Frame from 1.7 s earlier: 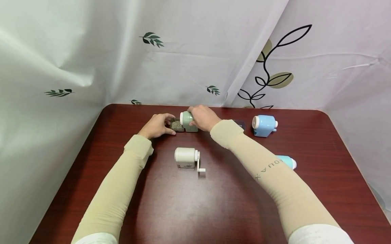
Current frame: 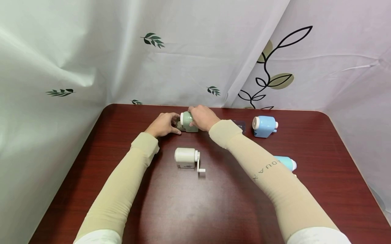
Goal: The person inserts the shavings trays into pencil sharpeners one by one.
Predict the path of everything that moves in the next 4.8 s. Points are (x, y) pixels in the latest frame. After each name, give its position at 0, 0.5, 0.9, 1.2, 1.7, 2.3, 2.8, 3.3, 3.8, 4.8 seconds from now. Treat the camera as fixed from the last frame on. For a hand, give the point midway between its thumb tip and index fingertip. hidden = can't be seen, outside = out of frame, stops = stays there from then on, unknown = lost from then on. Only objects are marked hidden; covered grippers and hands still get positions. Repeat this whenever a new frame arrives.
left hand: (177, 125) (179, 125) (181, 126) (182, 126) (182, 126) (183, 126) (184, 126) (184, 126) (184, 125) (199, 107)
right hand: (186, 119) (186, 119) (186, 119) (186, 119) (186, 119) (186, 119) (186, 120) (186, 120) (186, 119) (228, 110)

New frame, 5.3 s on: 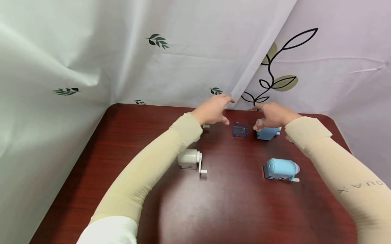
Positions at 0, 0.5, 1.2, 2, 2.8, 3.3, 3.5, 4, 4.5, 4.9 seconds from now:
dark blue transparent shavings tray: (239, 129) (239, 129) (239, 131) (241, 130) (247, 133) (249, 134) (250, 134) (251, 134) stops
left hand: (231, 112) (236, 123) (235, 132) (235, 133) (243, 134) (245, 135) (246, 136) (248, 135) (251, 135) (252, 135)
right hand: (252, 119) (260, 124) (261, 124) stops

